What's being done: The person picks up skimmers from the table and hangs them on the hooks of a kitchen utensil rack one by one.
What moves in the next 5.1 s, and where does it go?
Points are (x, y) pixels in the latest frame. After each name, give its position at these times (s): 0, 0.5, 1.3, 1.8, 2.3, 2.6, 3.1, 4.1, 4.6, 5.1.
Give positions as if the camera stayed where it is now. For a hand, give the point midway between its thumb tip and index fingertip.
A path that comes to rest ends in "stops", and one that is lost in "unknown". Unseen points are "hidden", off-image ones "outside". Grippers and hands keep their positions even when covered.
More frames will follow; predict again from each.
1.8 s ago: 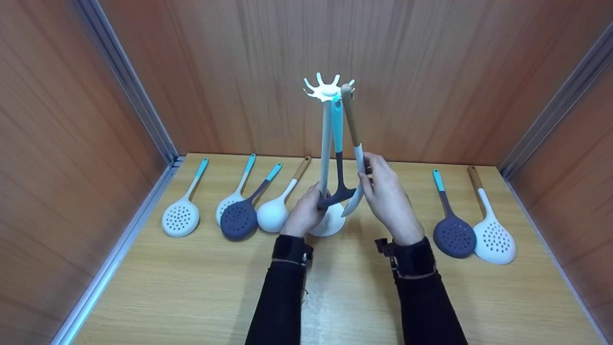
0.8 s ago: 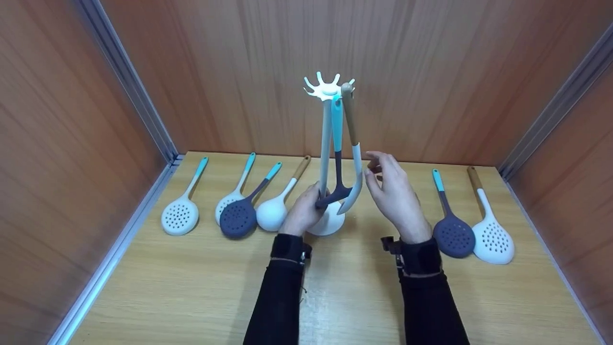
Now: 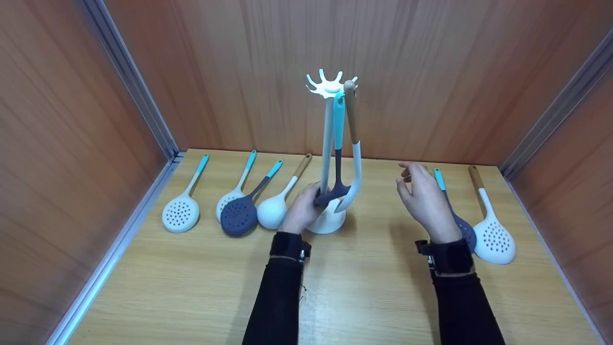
right hand: (394, 172) (411, 172) (433, 175) (442, 178) (444, 186) (446, 192) (446, 199) (442, 208) stops

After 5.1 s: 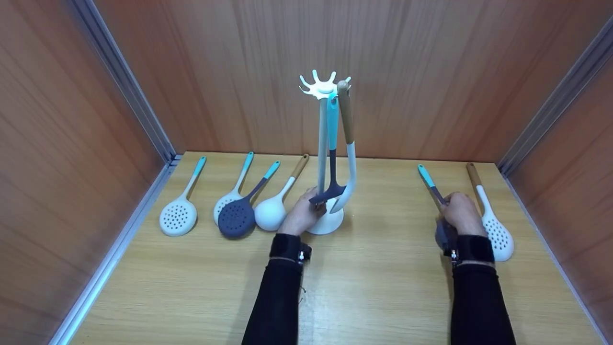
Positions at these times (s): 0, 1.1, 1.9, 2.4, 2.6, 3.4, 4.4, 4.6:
dark skimmer with turquoise handle: (446, 208) (445, 197) (446, 187) (444, 179) (442, 176) (440, 168) (438, 161) (438, 160)
right hand: (439, 206) (438, 195) (440, 184) (440, 177) (440, 175) (438, 168) (437, 162) (437, 161)

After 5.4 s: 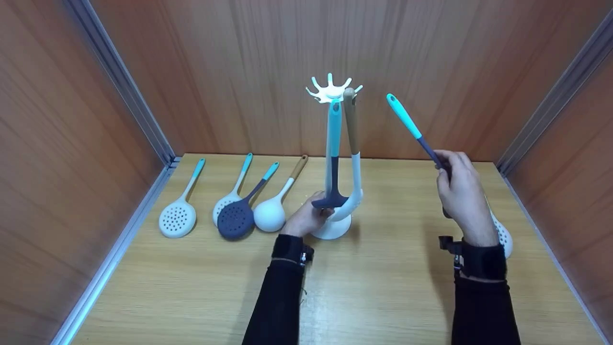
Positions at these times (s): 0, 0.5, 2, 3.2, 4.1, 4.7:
dark skimmer with turquoise handle: (436, 159) (434, 157) (426, 154) (416, 154) (409, 159) (398, 160)
right hand: (435, 161) (433, 159) (425, 155) (415, 156) (405, 159) (396, 162)

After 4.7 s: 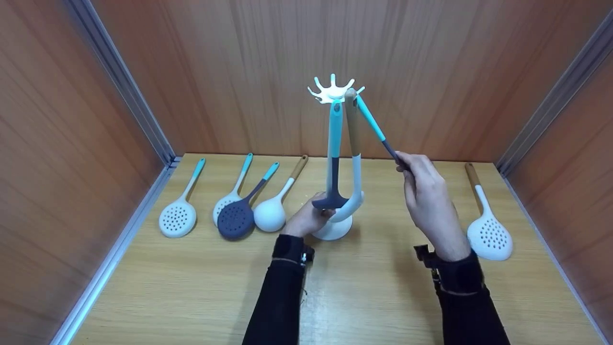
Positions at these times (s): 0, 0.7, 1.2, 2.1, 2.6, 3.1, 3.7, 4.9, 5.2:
dark skimmer with turquoise handle: (398, 161) (389, 163) (382, 162) (370, 163) (367, 162) (367, 161) stops
right hand: (397, 162) (387, 166) (379, 168) (367, 172) (366, 173) (367, 172) (366, 171) (379, 166) (398, 162)

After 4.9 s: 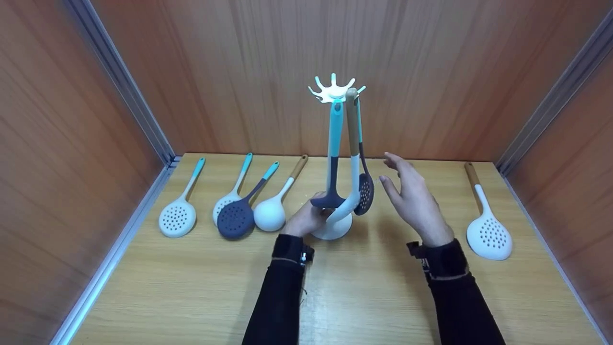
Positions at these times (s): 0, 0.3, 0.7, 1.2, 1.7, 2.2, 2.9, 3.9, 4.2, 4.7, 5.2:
right hand: (379, 165) (398, 162) (416, 160) (446, 162) (455, 166) (460, 171) (466, 187) (471, 196) (475, 197) (478, 207) (477, 201)

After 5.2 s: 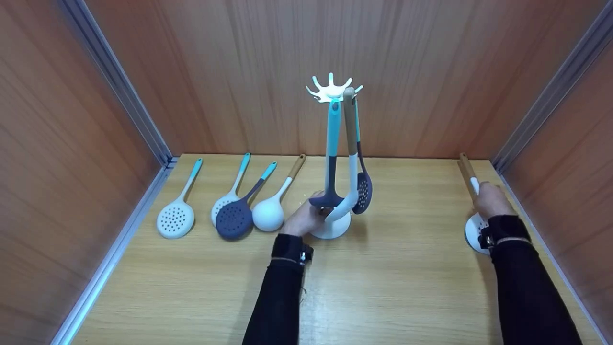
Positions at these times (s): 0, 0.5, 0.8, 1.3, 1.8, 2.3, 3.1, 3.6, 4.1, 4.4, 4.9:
white skimmer with wooden handle: (482, 201) (482, 195) (481, 189) (477, 180) (474, 175) (471, 172) (464, 166) (458, 163) (449, 160) (442, 159) (429, 157)
right hand: (474, 199) (474, 190) (474, 185) (471, 176) (468, 172) (467, 169) (459, 164) (454, 160) (446, 157) (438, 155) (427, 154)

